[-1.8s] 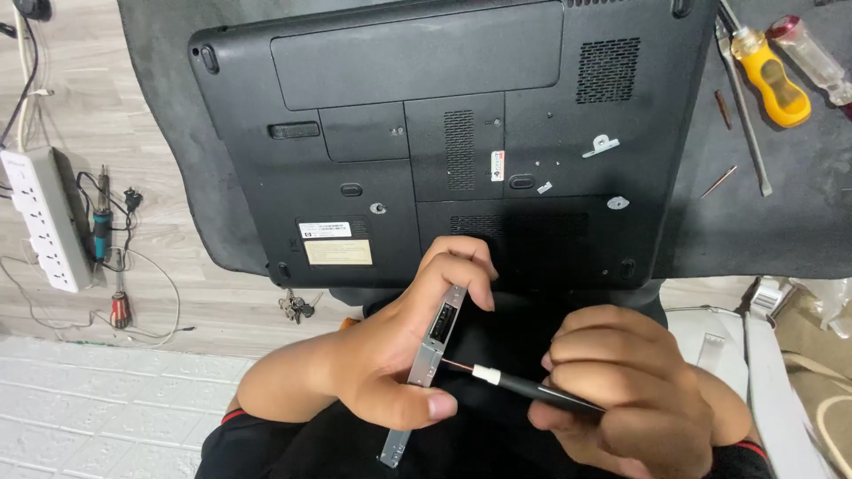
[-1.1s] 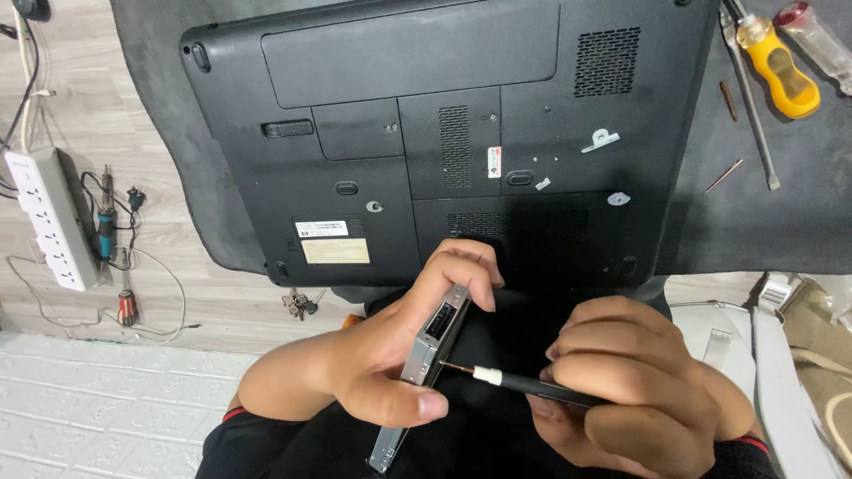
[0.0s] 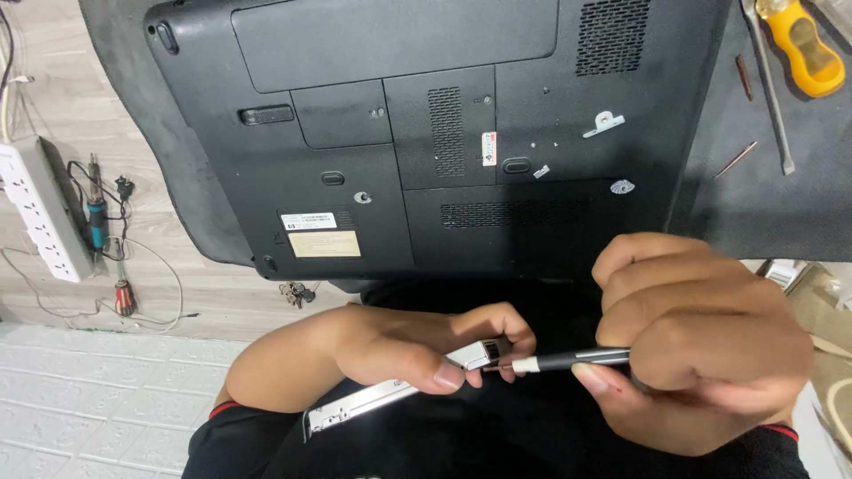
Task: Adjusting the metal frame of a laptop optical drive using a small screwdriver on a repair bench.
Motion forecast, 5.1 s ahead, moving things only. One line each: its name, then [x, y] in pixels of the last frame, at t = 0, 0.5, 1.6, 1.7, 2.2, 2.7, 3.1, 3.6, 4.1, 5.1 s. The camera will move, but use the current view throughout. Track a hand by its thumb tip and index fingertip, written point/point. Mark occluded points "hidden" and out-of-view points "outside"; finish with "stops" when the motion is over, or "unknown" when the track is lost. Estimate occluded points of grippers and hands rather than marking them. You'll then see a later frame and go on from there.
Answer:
silver laptop optical drive: [397, 390] [388, 381] [399, 376] [401, 376] [398, 381] [414, 380] [414, 356] [429, 333] [435, 350] [432, 376]
black precision screwdriver with blue cap: [586, 358] [646, 363] hidden hidden [619, 269] [696, 162] [758, 75] [734, 86] stops
red-shaft screwdriver with clear handle: [843, 27] [843, 27] [843, 27] [843, 27] [843, 27] [843, 27] [843, 27] outside [762, 271] [600, 408]
left hand: [465, 382]/[515, 368] [431, 348]/[496, 346] [451, 334]/[493, 301] [453, 328]/[491, 292] [453, 327]/[482, 293] [446, 331]/[488, 282] [419, 300]/[477, 264] [425, 271]/[491, 265] [450, 293]/[524, 310] [438, 322]/[513, 321]
right hand: [578, 364]/[669, 385] [688, 363]/[639, 331] [501, 323]/[483, 314] [505, 324]/[482, 304] [501, 351]/[475, 310] [542, 293]/[520, 275] [762, 69]/[808, 3] outside outside/[791, 324] [595, 385]/[632, 387]

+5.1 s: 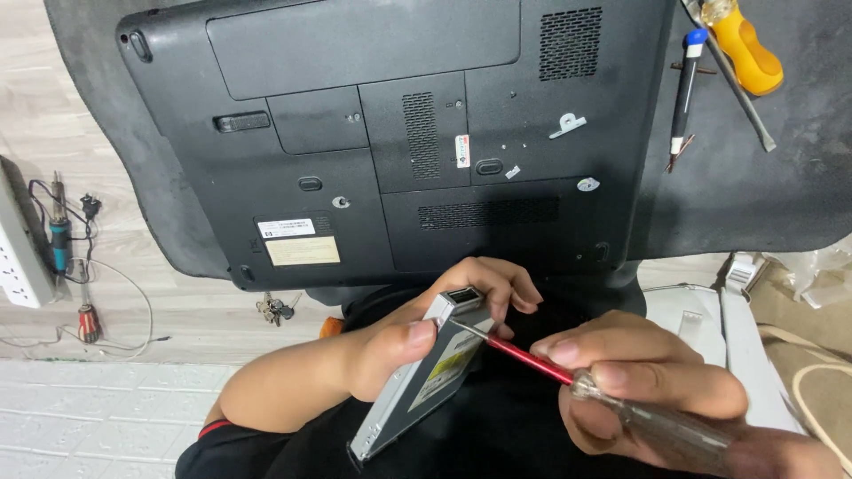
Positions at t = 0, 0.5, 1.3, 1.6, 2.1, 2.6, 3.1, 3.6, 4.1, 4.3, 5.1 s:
silver laptop optical drive: [425, 375] [423, 387] [419, 377] [419, 379] [412, 388] [395, 357] [425, 335] [403, 322] [409, 315] [408, 320] [355, 291]
black precision screwdriver with blue cap: [684, 97] [684, 97] [684, 97] [684, 97] [684, 97] [684, 97] [684, 97] [684, 97] [684, 97] [684, 97] [780, 188]
red-shaft screwdriver with clear handle: [586, 386] [595, 405] [560, 409] [570, 390] [563, 382] outside [802, 79] stops
thin copper-colored screwdriver bit: [683, 149] [683, 149] [683, 149] [683, 149] [683, 149] [683, 149] [683, 149] [683, 149] [712, 147] stops
left hand: [429, 319]/[499, 319] [429, 331]/[504, 334] [423, 327]/[489, 320] [424, 330]/[490, 319] [418, 333]/[484, 323] [351, 301]/[436, 293] [373, 278]/[454, 275] [328, 258]/[419, 256] [341, 254]/[429, 255] [342, 259]/[431, 259] [281, 228]/[383, 230]
right hand: [580, 375]/[614, 374] [590, 407]/[634, 397] [586, 464]/[606, 387] [697, 472]/[660, 435] [637, 456]/[634, 420] outside [731, 114]/[739, 118] [694, 146]/[702, 132] [745, 140]/[730, 153] [736, 124]/[738, 115] [793, 192]/[815, 179]

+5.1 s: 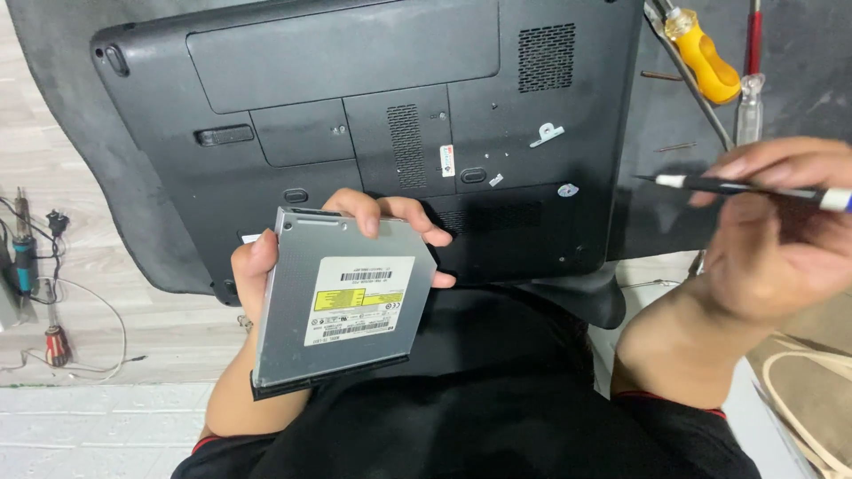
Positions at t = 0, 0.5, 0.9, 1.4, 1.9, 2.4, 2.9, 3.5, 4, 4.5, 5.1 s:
silver laptop optical drive: [343, 299] [307, 269] [300, 258] [316, 276] [337, 234] [320, 216] stops
black precision screwdriver with blue cap: [739, 188] [565, 189] [553, 181] [555, 179] [546, 279] [527, 275] [458, 260] [472, 247] [507, 340] [483, 346] [475, 362]
left hand: [266, 239]/[369, 238] [197, 216]/[298, 200] [174, 230]/[271, 199] [245, 283]/[296, 199] [304, 202]/[258, 150] [301, 209]/[277, 181] [383, 301]/[392, 274] [361, 271]/[379, 268] [363, 290]/[381, 297] [360, 306]/[385, 303] [388, 317]/[390, 312]
right hand: [751, 192]/[769, 179] [530, 159]/[535, 158] [552, 150]/[529, 169] [572, 159]/[536, 165] [507, 263]/[503, 265] [468, 284]/[482, 287] [423, 286]/[421, 283] [478, 244]/[430, 254] [572, 382]/[589, 354] [541, 412]/[547, 384] [487, 417]/[509, 401]

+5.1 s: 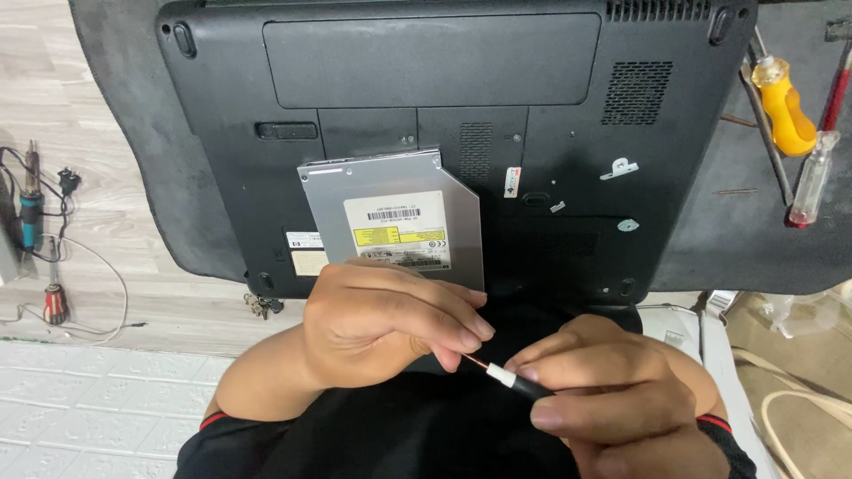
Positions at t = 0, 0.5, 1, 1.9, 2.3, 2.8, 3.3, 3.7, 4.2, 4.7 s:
silver laptop optical drive: [393, 226] [393, 226] [393, 226] [399, 253] [403, 289] [453, 317] [462, 325] [464, 326] [468, 323] [470, 319]
black precision screwdriver with blue cap: [546, 397] [566, 310] [558, 278] [596, 262] [595, 273] [561, 332] [534, 348] [527, 368] [515, 376] [497, 388]
tiny silver screw: hidden hidden hidden [518, 281] [517, 300] [467, 328] hidden hidden hidden hidden
left hand: [464, 343]/[467, 338] [477, 334]/[478, 310] [494, 327]/[494, 295] [452, 292]/[406, 153] [385, 280]/[389, 241] [440, 315]/[426, 287] [446, 325]/[437, 292] [453, 331]/[429, 299] [457, 331]/[421, 304] [456, 336]/[417, 310]
right hand: [554, 453]/[593, 448] [592, 317]/[616, 315] [606, 274]/[597, 264] [645, 258]/[644, 251] [645, 269]/[645, 262] [600, 358]/[623, 339] [549, 362]/[574, 382] [557, 421]/[573, 423] [538, 434]/[561, 423] [509, 454]/[518, 461]

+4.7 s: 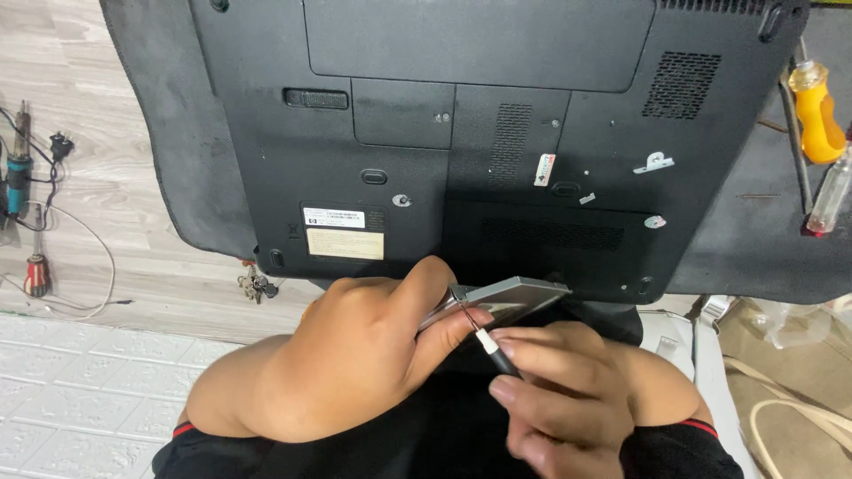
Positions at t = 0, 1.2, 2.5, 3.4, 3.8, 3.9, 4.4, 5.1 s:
silver laptop optical drive: [490, 305] [479, 265] [526, 265] [533, 281] [549, 309] [537, 298] [516, 281] [535, 288]
black precision screwdriver with blue cap: [513, 375] [539, 361] [589, 356] [576, 355] [586, 359] [571, 357] [585, 381] [589, 374]
left hand: [474, 322]/[433, 295] [471, 293]/[414, 316] [521, 298]/[449, 317] [518, 309]/[478, 323] [488, 388]/[549, 338] [491, 379]/[539, 338] [470, 327]/[492, 284] [472, 346]/[512, 295]
right hand: [523, 442]/[535, 448] [544, 390]/[546, 340] [574, 353]/[572, 340] [561, 345]/[542, 372] [545, 363]/[536, 324] [544, 363]/[546, 334] [550, 380]/[587, 369] [535, 388]/[577, 344]

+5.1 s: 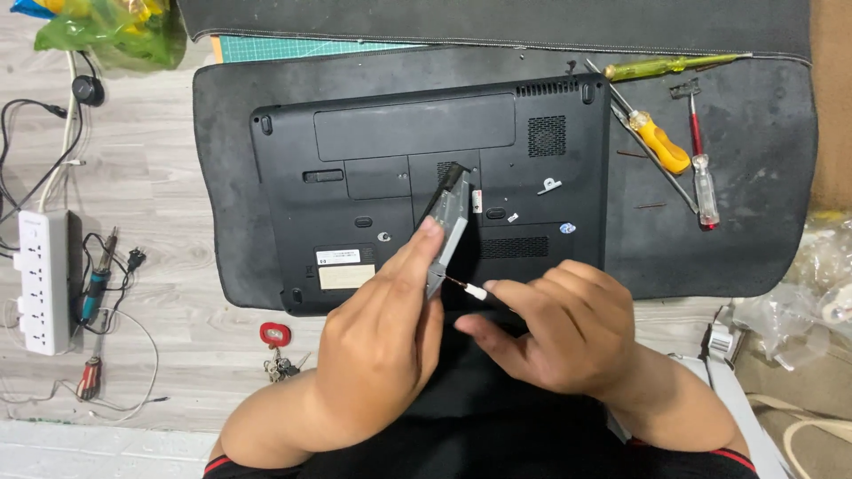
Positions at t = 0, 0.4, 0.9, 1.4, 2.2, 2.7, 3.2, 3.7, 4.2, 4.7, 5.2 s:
silver laptop optical drive: [443, 233] [444, 238] [447, 236] [425, 240] [469, 163] [459, 166] [329, 148] [371, 142] [467, 173] [402, 155] [405, 176]
black precision screwdriver with blue cap: [506, 306] [503, 309] [500, 311] [500, 329] [620, 230] [627, 220] [698, 218] [760, 327] [551, 248] [529, 290] [532, 336]
left hand: [417, 285]/[428, 236] [419, 291]/[432, 246] [422, 289]/[434, 244] [398, 284]/[392, 234] [384, 193]/[384, 160] [371, 218]/[364, 153] [318, 196]/[335, 137] [384, 200]/[403, 138] [435, 210]/[455, 168] [384, 216]/[444, 187] [384, 250]/[423, 198]
right hand: [469, 319]/[496, 288] [486, 307]/[474, 314] [478, 309]/[467, 296] [485, 309]/[461, 346] [569, 244]/[609, 250] [552, 232]/[614, 229] [703, 209]/[670, 197] [771, 380]/[710, 311] [525, 253]/[558, 246] [520, 299]/[571, 292] [511, 337]/[503, 310]

